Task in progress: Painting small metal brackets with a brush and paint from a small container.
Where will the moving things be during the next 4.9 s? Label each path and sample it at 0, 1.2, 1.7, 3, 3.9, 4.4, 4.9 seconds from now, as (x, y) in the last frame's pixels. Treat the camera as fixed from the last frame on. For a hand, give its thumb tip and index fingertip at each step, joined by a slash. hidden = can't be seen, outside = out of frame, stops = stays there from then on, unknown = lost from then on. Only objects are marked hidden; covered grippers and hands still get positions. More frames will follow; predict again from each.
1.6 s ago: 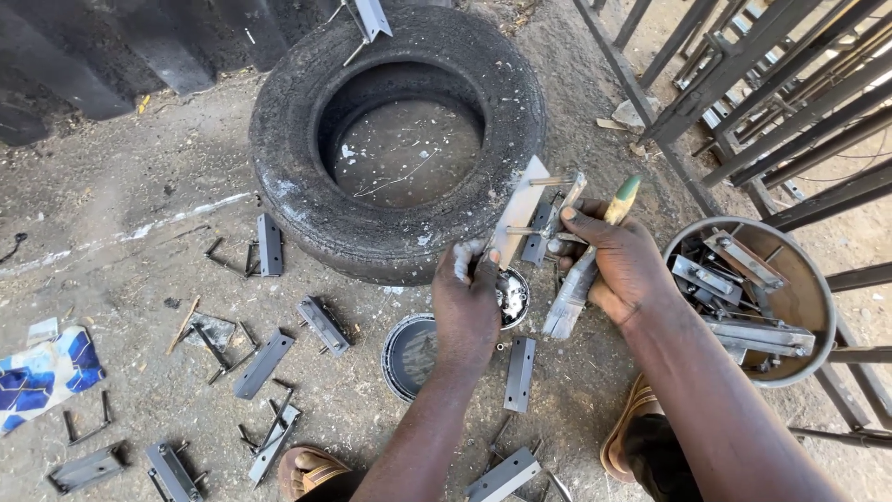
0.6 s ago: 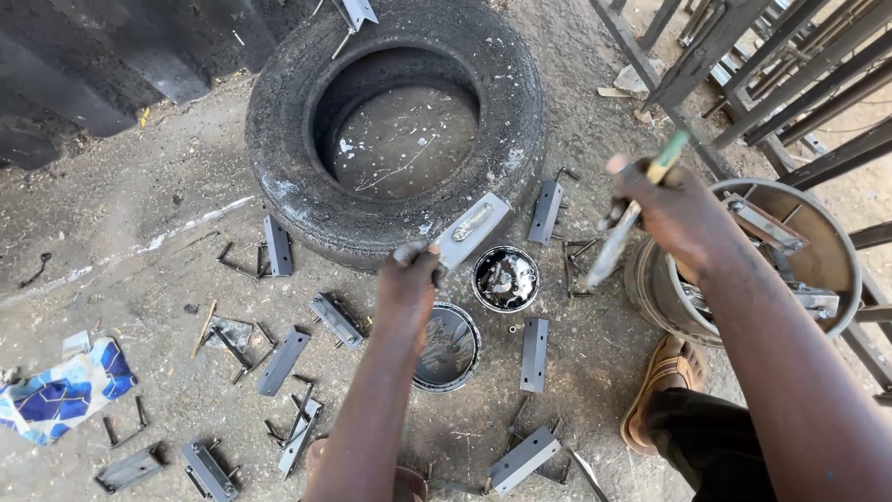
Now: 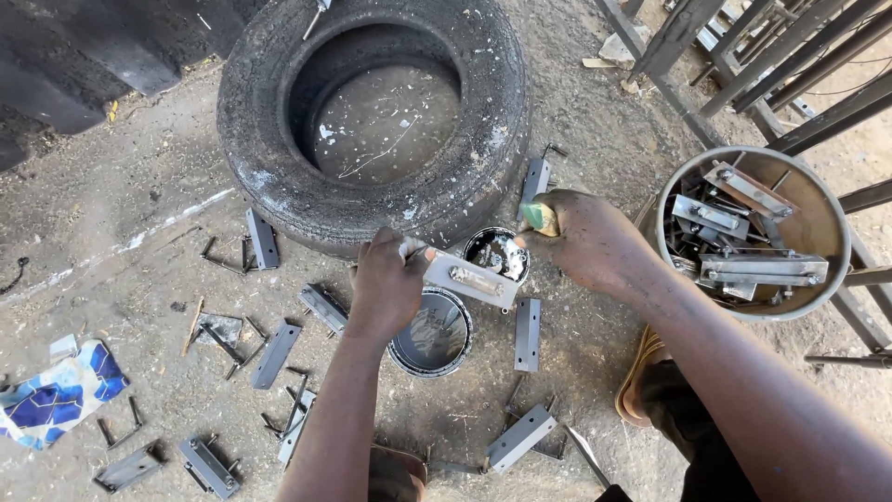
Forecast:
paintbrush with green-tipped handle: (541, 220) (493, 377) (505, 347) (529, 265) (505, 284) (521, 271) (463, 301)
grey metal angle bracket: (470, 280) (439, 382) (490, 339) (485, 256) (473, 249) (424, 278) (335, 342)
metal U-bolt: (475, 282) (435, 389) (477, 337) (467, 257) (448, 254) (402, 267) (340, 336)
left hand: (424, 253)/(423, 257) (397, 308)/(402, 313) (397, 267)/(393, 278) (472, 292)/(489, 293) (473, 254)/(485, 284) (445, 296)/(416, 300) (331, 391)/(296, 348)
right hand: (532, 240)/(535, 223) (486, 417)/(446, 326) (507, 382)/(511, 325) (511, 290)/(515, 284) (480, 292)/(484, 282) (502, 289)/(501, 284) (462, 311)/(459, 300)

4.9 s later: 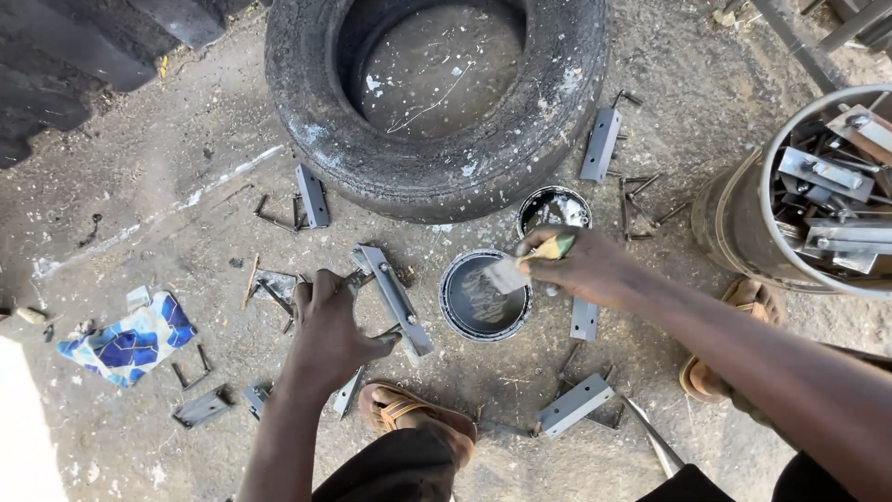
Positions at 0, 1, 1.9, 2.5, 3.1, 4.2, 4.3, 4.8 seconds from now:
paintbrush with green-tipped handle: (530, 259) (488, 285) (512, 283) (501, 287) (511, 278) (550, 249) (530, 237) (541, 244)
grey metal angle bracket: (393, 298) (355, 269) (389, 234) (390, 231) (389, 233) (420, 265) (443, 266) (464, 269)
metal U-bolt: (397, 293) (359, 269) (395, 235) (396, 231) (400, 232) (430, 253) (455, 255) (482, 261)
left hand: (390, 347)/(354, 303) (357, 323)/(314, 276) (399, 284)/(343, 248) (397, 279)/(340, 244) (407, 277)/(347, 238) (419, 298)/(387, 260) (428, 308)/(409, 252) (456, 313)/(436, 236)
right hand: (530, 270)/(524, 259) (488, 285)/(513, 307) (532, 276)/(526, 283) (515, 282)/(511, 289) (528, 273)/(523, 274) (526, 271)/(520, 268) (512, 268)/(512, 261) (512, 270)/(516, 258)

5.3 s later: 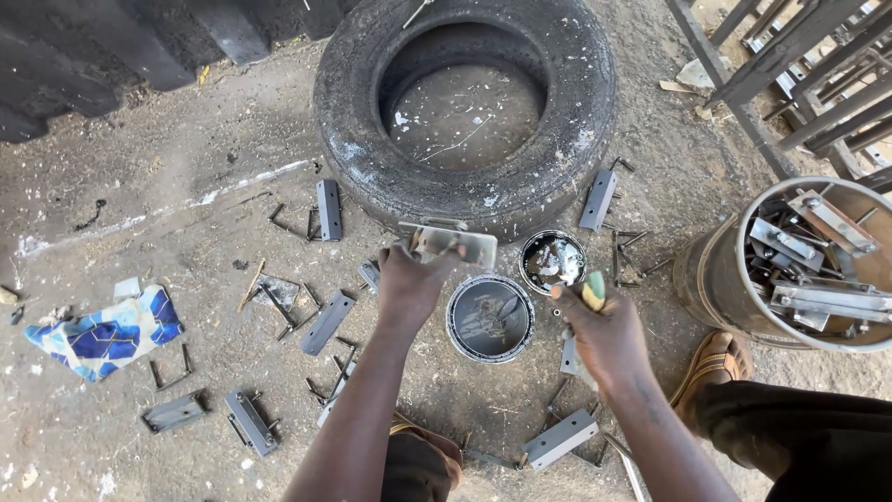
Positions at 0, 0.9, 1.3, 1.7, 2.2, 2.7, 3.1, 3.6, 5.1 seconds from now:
paintbrush with green-tipped handle: (594, 296) (587, 289) (605, 248) (625, 268) (630, 205) (619, 204) (587, 225) (577, 231) (637, 255)
grey metal angle bracket: (452, 245) (454, 239) (485, 249) (558, 267) (575, 237) (581, 234) (561, 234) (548, 239) (528, 311)
metal U-bolt: (445, 222) (447, 216) (502, 247) (567, 266) (564, 240) (571, 233) (545, 222) (534, 224) (559, 378)
left hand: (470, 261)/(420, 250) (466, 240)/(444, 249) (497, 283)/(450, 235) (553, 314)/(521, 250) (554, 287)/(533, 222) (555, 285)/(535, 214) (534, 217)/(537, 212) (523, 213)/(520, 218) (501, 269)/(505, 263)
right hand: (560, 302)/(561, 310) (548, 293)/(549, 303) (578, 267)/(575, 267) (584, 260)/(579, 260) (588, 229)/(593, 228) (589, 226)/(595, 239) (575, 237)/(570, 228) (565, 245)/(565, 229) (592, 257)/(572, 250)

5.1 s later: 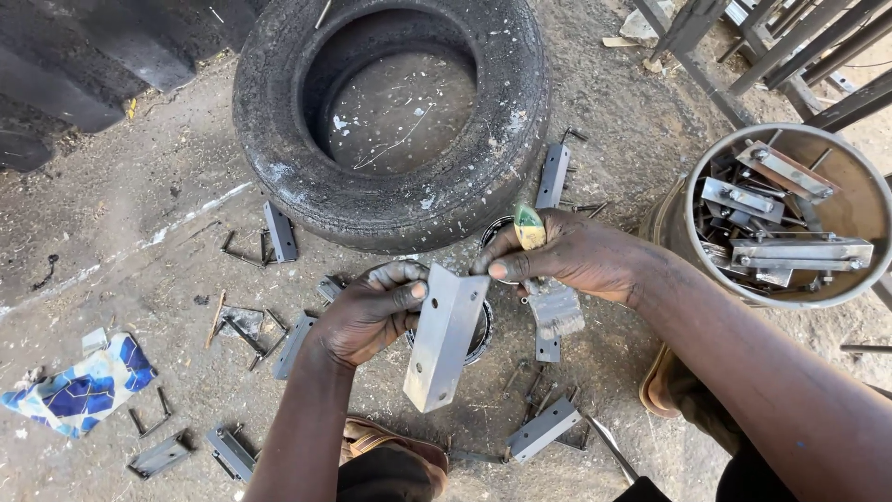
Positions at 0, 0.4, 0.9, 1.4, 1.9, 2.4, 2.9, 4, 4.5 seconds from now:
paintbrush with green-tipped handle: (541, 265) (542, 271) (507, 276) (544, 285) (521, 290) (513, 289) (533, 253) (453, 314) (462, 312)
grey metal angle bracket: (445, 336) (429, 328) (471, 323) (455, 277) (434, 269) (426, 279) (378, 272) (256, 308) (289, 300)
left hand: (421, 289)/(423, 283) (433, 294)/(437, 289) (455, 311)/(462, 307) (397, 247)/(384, 266) (421, 246)/(423, 276) (413, 255)/(419, 274) (347, 259)/(357, 246) (223, 310)/(247, 269) (258, 305)/(275, 264)
right hand: (491, 275)/(476, 267) (491, 289)/(479, 283) (492, 304)/(497, 298) (495, 279)/(505, 275) (484, 287)/(486, 286) (480, 286)/(477, 288) (505, 210)/(506, 234) (449, 320)/(463, 315) (461, 305)/(481, 318)

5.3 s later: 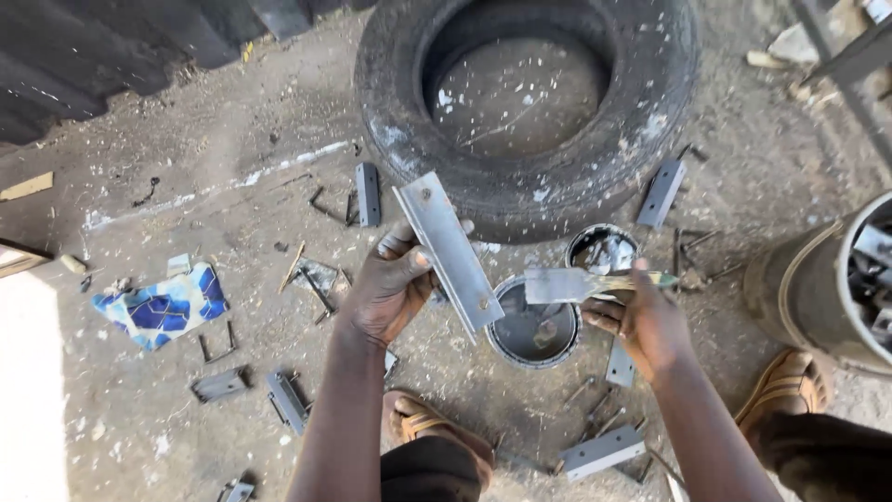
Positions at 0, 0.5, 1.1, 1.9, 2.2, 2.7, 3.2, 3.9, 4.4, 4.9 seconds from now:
paintbrush with green-tipped handle: (596, 284) (582, 172) (548, 163) (564, 163) (551, 181) (580, 151) (604, 239) (599, 246) (626, 265) (693, 306)
grey metal angle bracket: (447, 254) (488, 237) (479, 247) (490, 247) (491, 242) (488, 240) (449, 192) (451, 195) (459, 200) (466, 212)
left hand: (429, 257)/(433, 219) (468, 230)/(467, 177) (453, 239)/(459, 182) (475, 241)/(475, 163) (474, 229)/(472, 169) (472, 230)/(470, 161) (447, 205)/(427, 140) (439, 206)/(424, 138) (442, 219)/(440, 147) (434, 223)/(441, 144)
right hand: (634, 264)/(618, 307) (590, 183)/(601, 156) (531, 177)/(529, 166) (552, 169)/(564, 143) (529, 195)/(533, 171) (577, 154)/(593, 127) (587, 241)/(590, 223) (600, 261)/(606, 226) (613, 277)/(610, 253) (680, 305)/(666, 289)

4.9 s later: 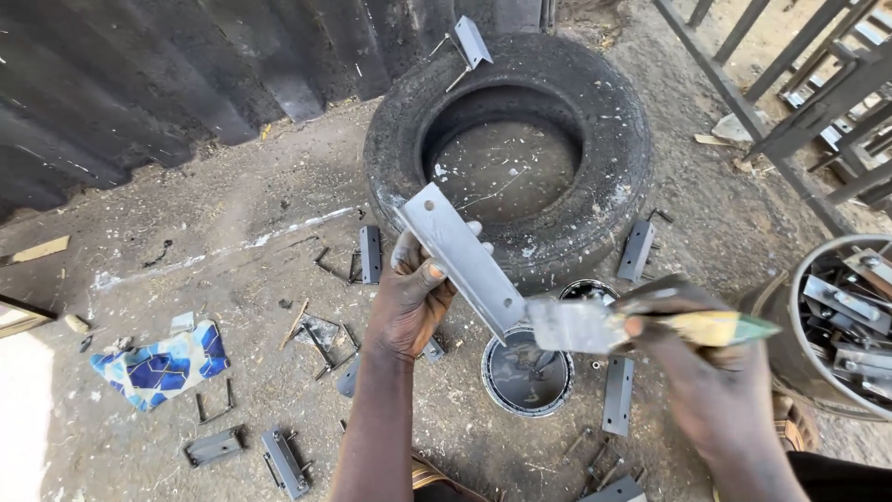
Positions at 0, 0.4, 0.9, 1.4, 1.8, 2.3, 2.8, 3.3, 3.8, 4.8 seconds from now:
paintbrush with green-tipped handle: (644, 328) (649, 325) (602, 177) (589, 300) (544, 251) (552, 160) (536, 177) (539, 198) (549, 202) (571, 254)
grey metal angle bracket: (463, 261) (464, 262) (498, 286) (463, 284) (482, 293) (483, 288) (486, 288) (486, 298) (476, 284) (449, 257)
left hand: (439, 268)/(441, 208) (442, 269)/(444, 213) (477, 285)/(486, 232) (434, 289)/(461, 218) (447, 288)/(478, 245) (450, 281)/(490, 238) (449, 267)/(485, 237) (450, 270)/(486, 240) (439, 267)/(479, 234) (415, 269)/(435, 201)
right hand: (635, 328)/(622, 316) (640, 321)/(639, 309) (581, 195)/(591, 168) (586, 314)/(567, 290) (546, 267)/(529, 245) (545, 161)/(543, 158) (540, 171)/(540, 163) (543, 185)/(545, 174) (539, 188)/(544, 177) (570, 267)/(557, 246)

